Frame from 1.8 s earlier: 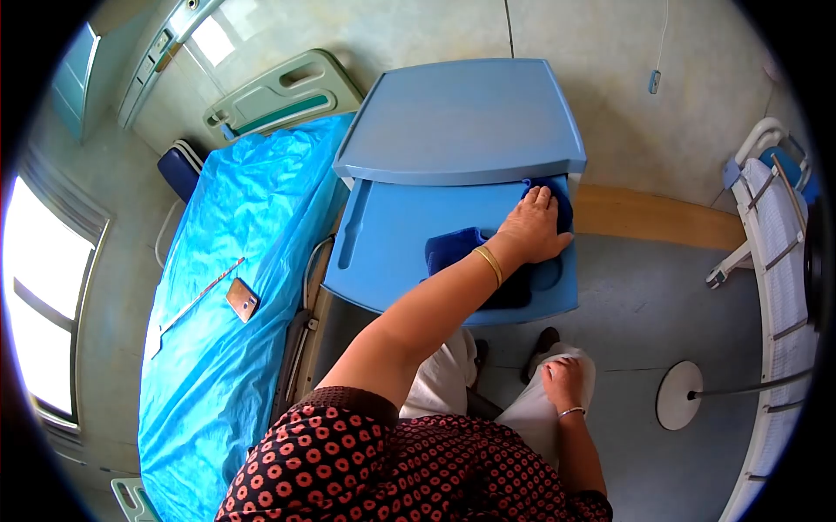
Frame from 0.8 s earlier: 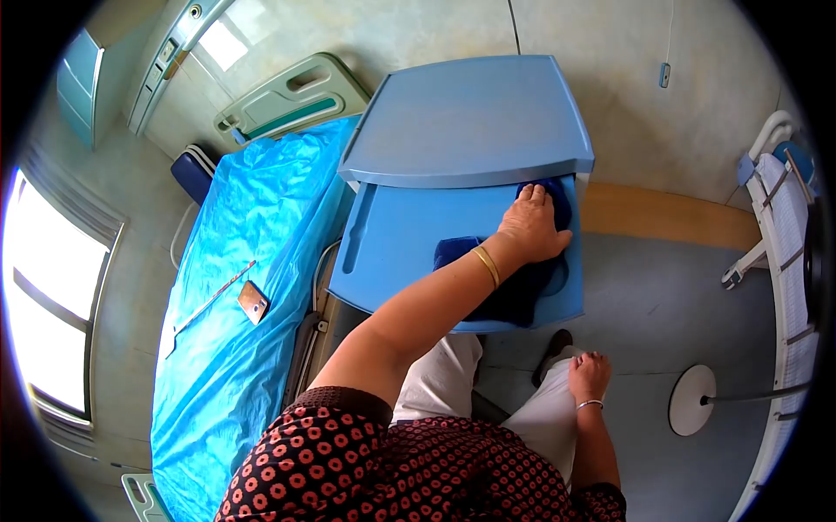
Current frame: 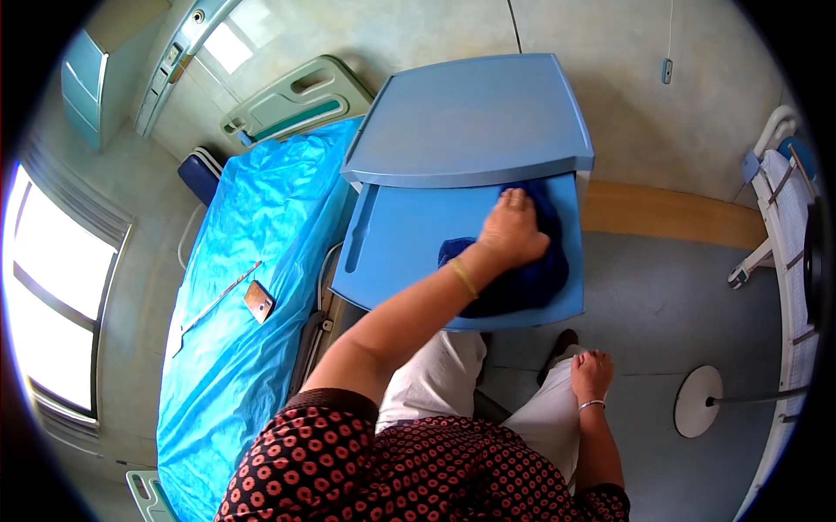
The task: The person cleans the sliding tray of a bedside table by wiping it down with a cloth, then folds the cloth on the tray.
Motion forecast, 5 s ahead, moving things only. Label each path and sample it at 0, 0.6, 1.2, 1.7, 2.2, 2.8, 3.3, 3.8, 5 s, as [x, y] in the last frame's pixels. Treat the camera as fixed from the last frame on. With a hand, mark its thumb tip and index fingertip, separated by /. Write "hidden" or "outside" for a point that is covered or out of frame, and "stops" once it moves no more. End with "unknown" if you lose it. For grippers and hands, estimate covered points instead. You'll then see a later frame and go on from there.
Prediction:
dark blue cloth: [520, 274] [465, 252] [523, 266] [510, 276] [510, 276] [511, 280] [512, 278] [494, 264] [438, 244]
left hand: [536, 231]/[521, 200] [431, 218]/[420, 202] [522, 230]/[516, 205] [501, 244]/[501, 206] [495, 255]/[493, 220] [505, 249]/[503, 216] [505, 256]/[499, 219] [460, 242]/[461, 214] [392, 216]/[389, 211]

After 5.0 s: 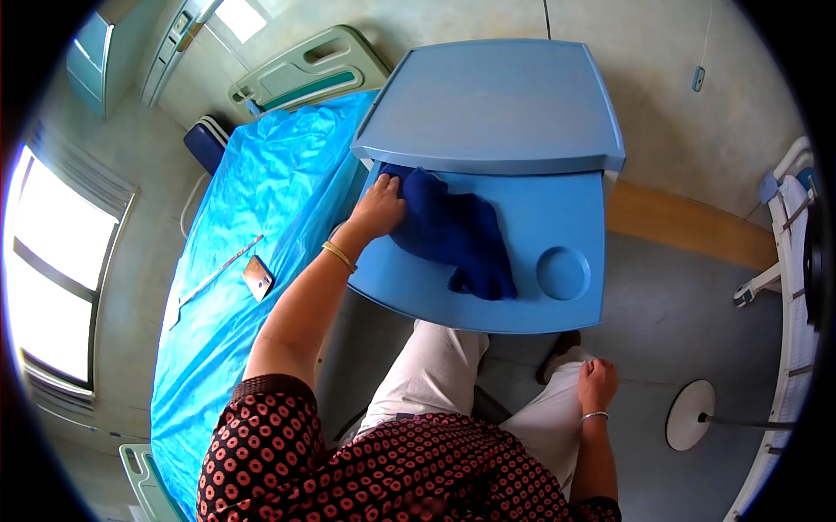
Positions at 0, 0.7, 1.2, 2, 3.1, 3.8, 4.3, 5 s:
dark blue cloth: [451, 232] [549, 272] [433, 271] [477, 283] [477, 279] [485, 277] stops
left hand: [403, 198]/[400, 192] [546, 243]/[558, 209] [386, 245]/[413, 240] [508, 248]/[547, 228] [559, 229]/[563, 200] [565, 222]/[563, 191] [566, 238]/[567, 203] [562, 229]/[559, 200]

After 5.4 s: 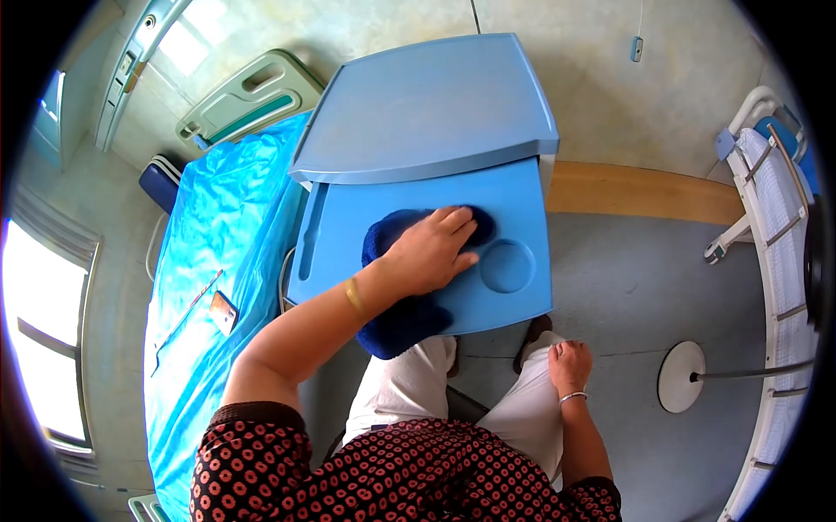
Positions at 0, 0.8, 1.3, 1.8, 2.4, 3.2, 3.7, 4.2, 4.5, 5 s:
dark blue cloth: [408, 298] [446, 282] [421, 289] [449, 246] [466, 271] [455, 229] [454, 254] [454, 261] [468, 273] [442, 280]
left hand: [472, 258]/[474, 225] [522, 233]/[524, 209] [490, 254]/[504, 227] [510, 289]/[526, 258] [544, 211]/[530, 172] [551, 221]/[537, 190] [541, 280]/[544, 235] [532, 309]/[541, 267] [543, 225]/[542, 191] [496, 341]/[522, 312]

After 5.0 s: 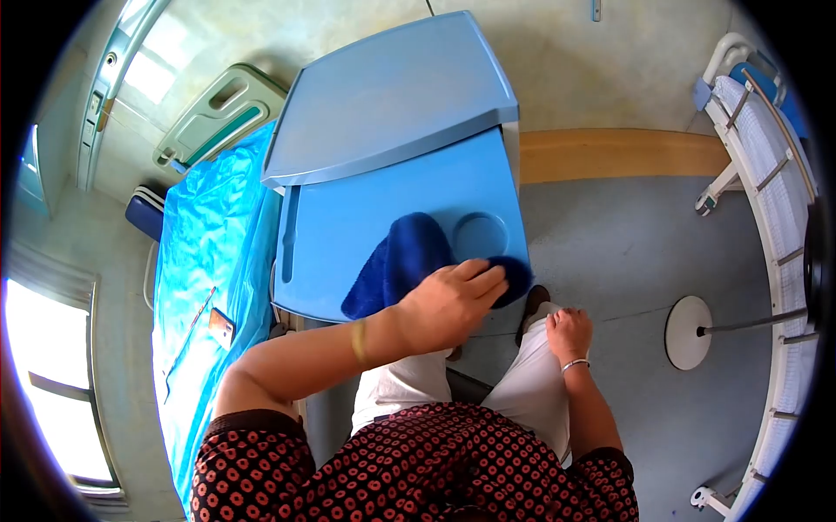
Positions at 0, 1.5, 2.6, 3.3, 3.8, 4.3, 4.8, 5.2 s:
dark blue cloth: [415, 261] [410, 260] [422, 246] [412, 251] [340, 260] [355, 277] [344, 274] [344, 273]
left hand: [479, 316]/[501, 283] [471, 353]/[474, 289] [515, 317]/[519, 255] [481, 332]/[489, 274] [395, 323]/[393, 280] [445, 343]/[451, 290] [448, 320]/[444, 266] [441, 309]/[437, 268]
right hand: [551, 315]/[559, 320] [548, 314]/[556, 319] [551, 313]/[558, 318] [554, 315]/[560, 319] [552, 315]/[559, 318] [556, 322]/[559, 321] [542, 332]/[543, 324] [537, 343]/[538, 330]

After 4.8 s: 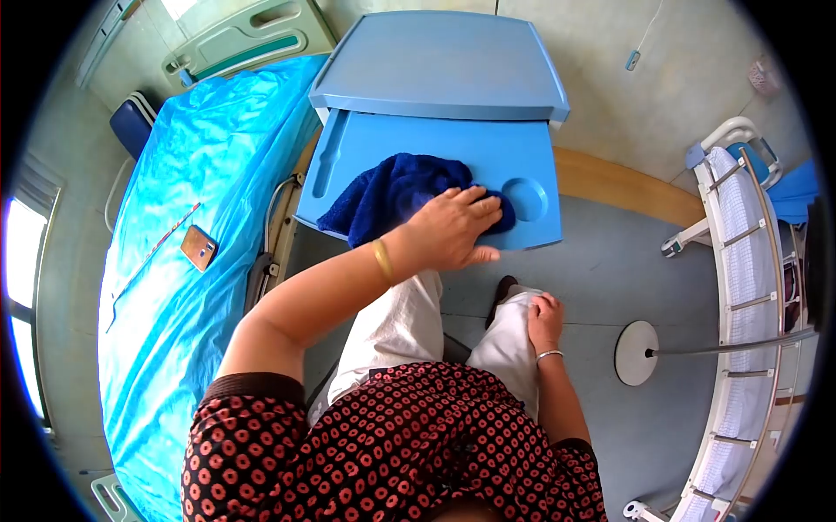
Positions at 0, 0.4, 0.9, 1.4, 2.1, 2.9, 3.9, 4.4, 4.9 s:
dark blue cloth: [398, 197] [399, 196] [404, 181] [411, 185] [420, 175] [426, 169] [434, 170] [442, 170] [448, 164]
left hand: [495, 257]/[494, 212] [489, 247]/[488, 213] [506, 187]/[494, 155] [509, 206]/[508, 173] [499, 197]/[506, 168] [522, 176]/[527, 162] [486, 187]/[495, 178] [512, 171]/[519, 164] [530, 165]/[536, 159]

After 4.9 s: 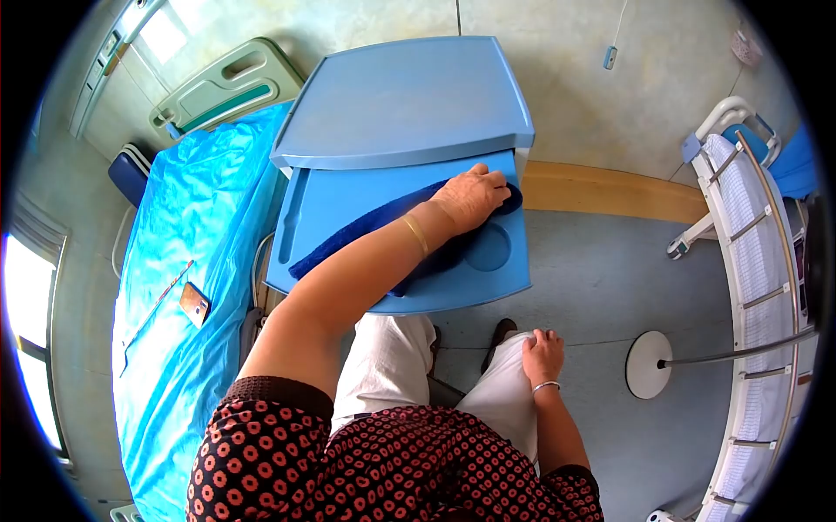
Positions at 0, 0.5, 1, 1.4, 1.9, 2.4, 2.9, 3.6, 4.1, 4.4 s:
dark blue cloth: [405, 217] [402, 226] [381, 253] [384, 255] [350, 257] [323, 231] [324, 230] [325, 228] [326, 230] [320, 244]
left hand: [493, 205]/[500, 196] [483, 222]/[495, 211] [392, 213]/[390, 195] [426, 199]/[425, 183] [422, 287]/[433, 251] [389, 209]/[385, 183] [400, 209]/[394, 186] [407, 196]/[393, 183] [410, 207]/[398, 180] [371, 198]/[355, 174]

